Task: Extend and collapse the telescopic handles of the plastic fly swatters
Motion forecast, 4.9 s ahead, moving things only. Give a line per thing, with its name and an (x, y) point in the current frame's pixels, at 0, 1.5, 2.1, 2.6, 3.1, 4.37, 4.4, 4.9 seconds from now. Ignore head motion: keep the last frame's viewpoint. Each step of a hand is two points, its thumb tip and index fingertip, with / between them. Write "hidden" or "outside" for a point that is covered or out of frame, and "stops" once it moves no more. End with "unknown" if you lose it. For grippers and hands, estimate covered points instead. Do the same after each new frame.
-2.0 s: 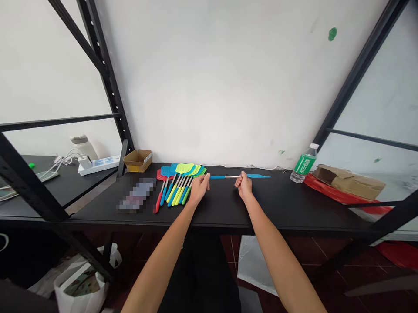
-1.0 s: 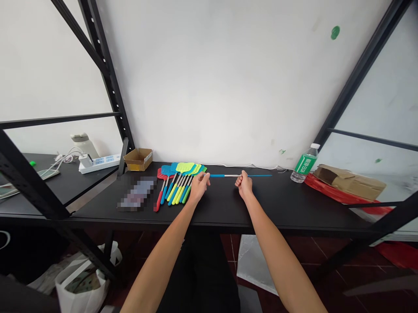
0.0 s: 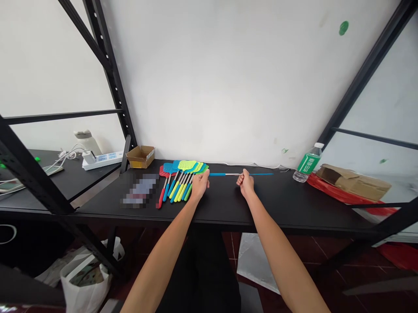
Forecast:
left hand: (210, 171)/(207, 186) (215, 174)/(213, 186) (216, 175)/(217, 179) (218, 177)/(218, 177) (215, 175)/(214, 183) (216, 173)/(215, 185) (216, 173)/(215, 185) (215, 174)/(218, 179)
right hand: (244, 167)/(245, 178) (239, 167)/(241, 177) (244, 165)/(239, 178) (245, 165)/(239, 178) (238, 168)/(239, 177) (235, 169)/(238, 179) (235, 169)/(237, 178) (239, 167)/(235, 178)

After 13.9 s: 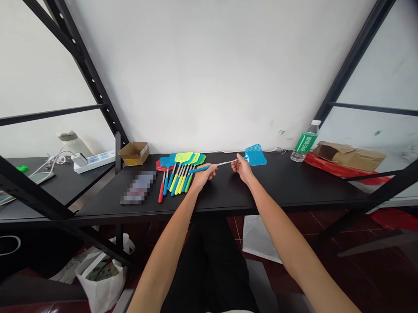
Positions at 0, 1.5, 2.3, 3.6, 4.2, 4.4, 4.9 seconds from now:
left hand: (217, 165)/(217, 171) (219, 167)/(221, 170) (215, 164)/(217, 167) (211, 162)/(213, 169) (210, 163)/(212, 167) (210, 162)/(211, 166) (205, 160)/(207, 163)
right hand: (237, 153)/(233, 163) (228, 161)/(228, 166) (233, 155)/(230, 164) (237, 152)/(232, 162) (242, 150)/(233, 162) stops

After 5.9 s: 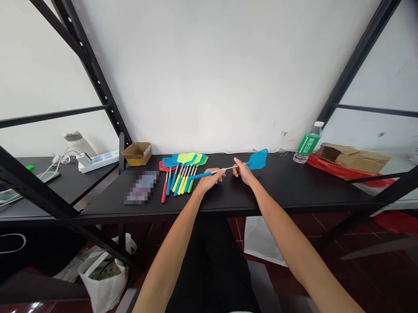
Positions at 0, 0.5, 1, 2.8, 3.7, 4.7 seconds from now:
left hand: (224, 169)/(225, 177) (225, 167)/(225, 181) (213, 163)/(212, 163) (216, 183)/(214, 181) (214, 182)/(212, 180) (210, 178)/(210, 183)
right hand: (234, 157)/(237, 171) (236, 158)/(244, 168) (241, 157)/(248, 167) unknown

